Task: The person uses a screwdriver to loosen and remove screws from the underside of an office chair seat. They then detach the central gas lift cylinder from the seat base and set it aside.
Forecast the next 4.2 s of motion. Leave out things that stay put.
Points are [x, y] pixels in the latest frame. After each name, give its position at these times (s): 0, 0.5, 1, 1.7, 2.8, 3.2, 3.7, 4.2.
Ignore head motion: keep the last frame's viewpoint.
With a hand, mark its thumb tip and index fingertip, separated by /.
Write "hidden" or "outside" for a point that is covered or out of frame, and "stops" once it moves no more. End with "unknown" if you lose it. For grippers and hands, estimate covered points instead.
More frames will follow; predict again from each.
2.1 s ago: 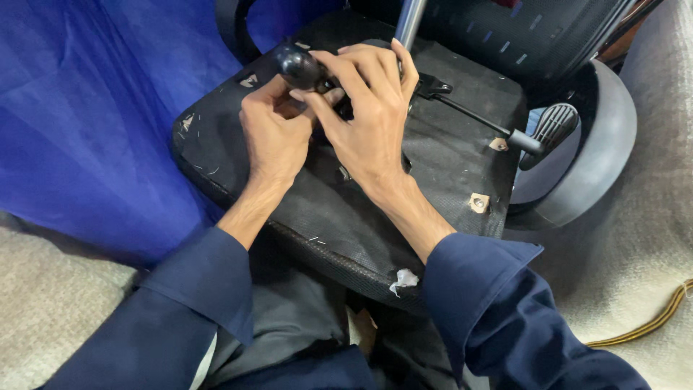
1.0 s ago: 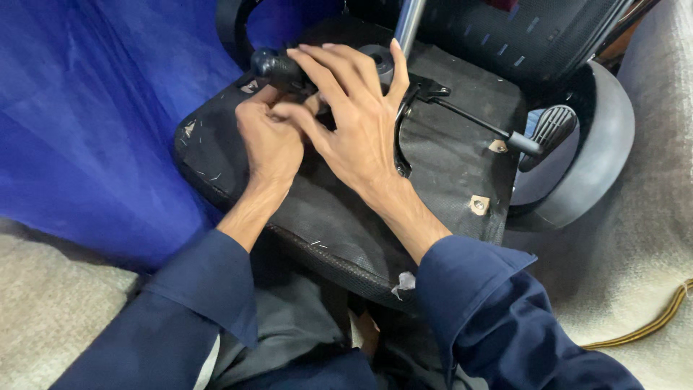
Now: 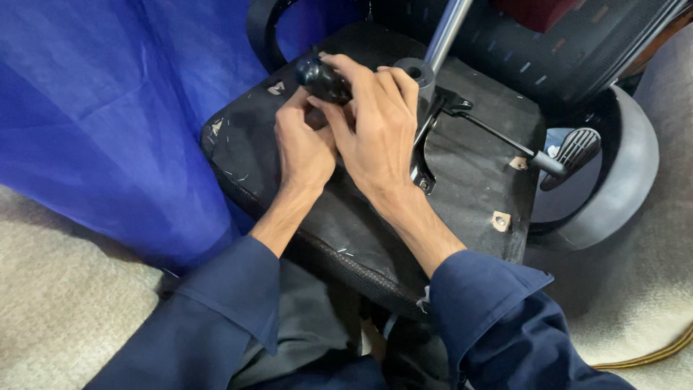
black-handled screwdriver: [323, 80] [313, 80] [317, 72] [318, 76] [308, 68] [304, 81] [307, 87] [313, 89]
left hand: [346, 106]/[337, 95] [334, 107]/[329, 102] [342, 105]/[343, 104] [336, 100]/[327, 119] [335, 103]/[324, 103] [327, 101]/[315, 86] [335, 103]/[323, 94] [333, 106]/[325, 108]
right hand: [321, 99]/[328, 55] [316, 109]/[322, 55] [325, 99]/[322, 45] [314, 102]/[321, 48] [328, 96]/[318, 41] [305, 104]/[308, 52] [305, 112]/[316, 61] [307, 113]/[322, 61]

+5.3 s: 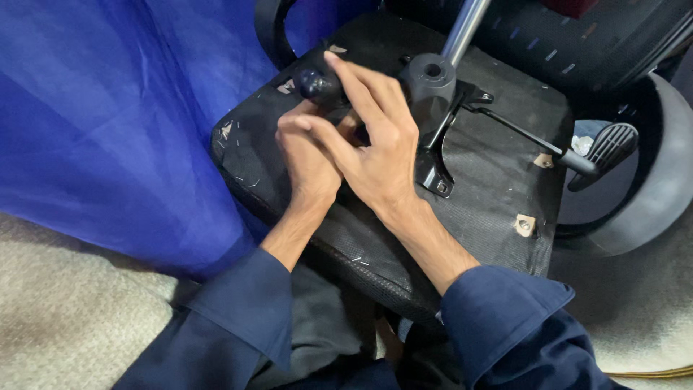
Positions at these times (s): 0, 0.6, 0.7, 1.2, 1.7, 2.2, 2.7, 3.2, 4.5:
black-handled screwdriver: [322, 89] [329, 86] [324, 79] [330, 81] [327, 74] [329, 78] [340, 72] [320, 89] [323, 89]
left hand: [351, 114]/[340, 106] [355, 105]/[342, 110] [360, 107]/[342, 118] [360, 104]/[349, 106] [359, 103]/[353, 101] [360, 103]/[356, 98] [363, 103]/[357, 86] [354, 111]/[345, 106] [353, 111]/[348, 118]
right hand: [310, 122]/[336, 64] [329, 112]/[340, 62] [333, 104]/[342, 54] [327, 107]/[341, 55] [329, 99]/[340, 47] [328, 100]/[345, 39] [333, 101]/[351, 48] [324, 113]/[332, 65] [322, 114]/[328, 64]

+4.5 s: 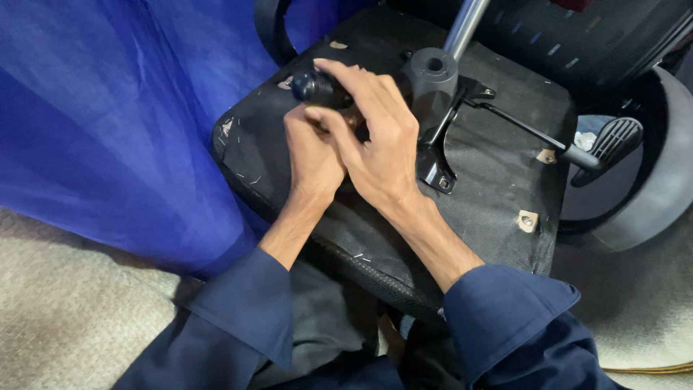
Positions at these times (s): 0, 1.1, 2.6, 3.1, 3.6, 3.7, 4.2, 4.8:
black-handled screwdriver: [321, 89] [326, 90] [313, 73] [311, 79] [309, 80] [301, 91] [298, 97] [315, 102]
left hand: [351, 110]/[347, 117] [359, 114]/[352, 116] [347, 111]/[340, 116] [349, 116]/[342, 110] [348, 115]/[343, 113] [317, 104]/[328, 112] [298, 114]/[324, 116] [339, 129]/[329, 116]
right hand: [320, 113]/[325, 64] [327, 110]/[335, 60] [325, 98]/[314, 40] [316, 95]/[300, 40] [321, 100]/[307, 51] [309, 115]/[297, 66] [294, 123]/[290, 66] [296, 129]/[291, 69]

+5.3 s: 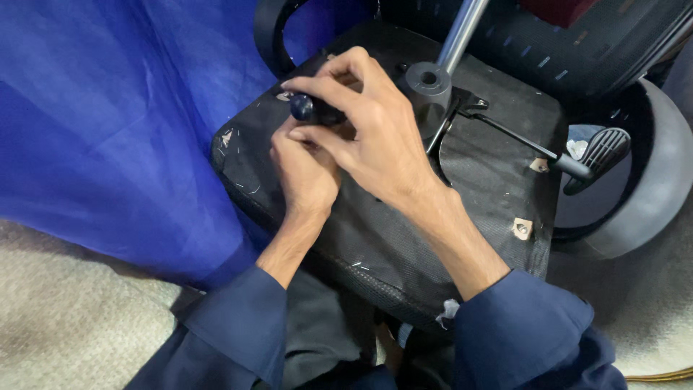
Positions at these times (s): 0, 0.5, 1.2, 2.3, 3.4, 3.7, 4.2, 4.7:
black-handled screwdriver: [314, 108] [313, 108] [318, 79] [315, 99] [318, 91] [316, 91] [317, 92] [313, 96]
left hand: [337, 129]/[328, 116] [338, 123]/[329, 115] [350, 110]/[343, 94] [319, 114]/[335, 101] [352, 116]/[331, 94] [337, 111]/[331, 83] [342, 114]/[326, 97] [333, 111]/[322, 92]
right hand: [302, 134]/[295, 82] [302, 133]/[293, 81] [320, 97]/[310, 34] [304, 140]/[308, 74] [316, 117]/[313, 59] [308, 122]/[309, 58] [304, 132]/[307, 63] [305, 136]/[305, 73]

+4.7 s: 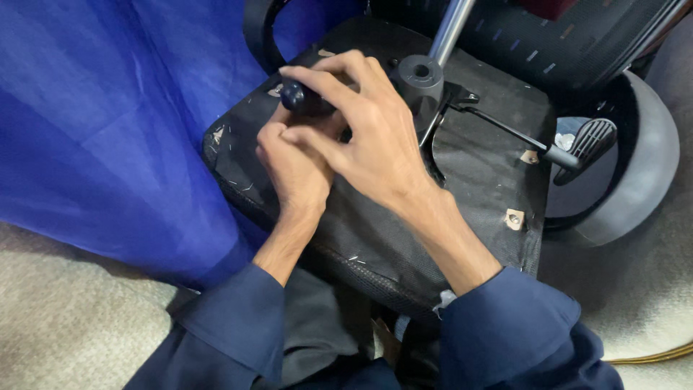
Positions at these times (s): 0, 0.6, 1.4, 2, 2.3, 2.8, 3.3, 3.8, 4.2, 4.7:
left hand: [324, 112]/[312, 93] [339, 116]/[328, 102] [336, 119]/[324, 101] [341, 123]/[328, 112] [305, 108]/[321, 89] [299, 118]/[310, 96] [306, 114]/[320, 95] [303, 112]/[319, 114] [342, 113]/[336, 87] [344, 121]/[334, 125]
right hand: [296, 137]/[295, 74] [309, 106]/[307, 50] [297, 129]/[303, 69] [307, 114]/[303, 60] [293, 136]/[295, 72] [290, 143]/[291, 76] [287, 141]/[294, 72] [298, 139]/[310, 80] [314, 120]/[313, 77] [311, 120]/[320, 76]

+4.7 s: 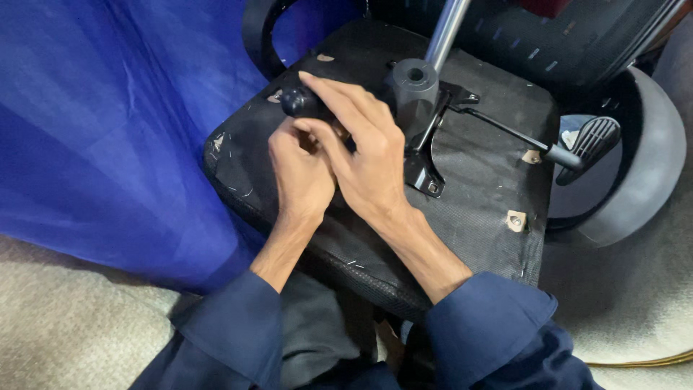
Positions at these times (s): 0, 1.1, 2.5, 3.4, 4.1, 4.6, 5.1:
black-handled screwdriver: [303, 103] [309, 96] [299, 117] [318, 92] [307, 106] [308, 95] [313, 94]
left hand: [338, 125]/[328, 129] [341, 127]/[346, 122] [338, 119]/[330, 110] [349, 118]/[346, 122] [342, 120]/[335, 110] [343, 119]/[342, 125] [339, 119]/[335, 126]
right hand: [302, 125]/[308, 82] [305, 117]/[317, 74] [295, 143]/[308, 91] [316, 118]/[328, 68] [302, 139]/[316, 81] [310, 125]/[320, 75] [318, 117]/[324, 77]

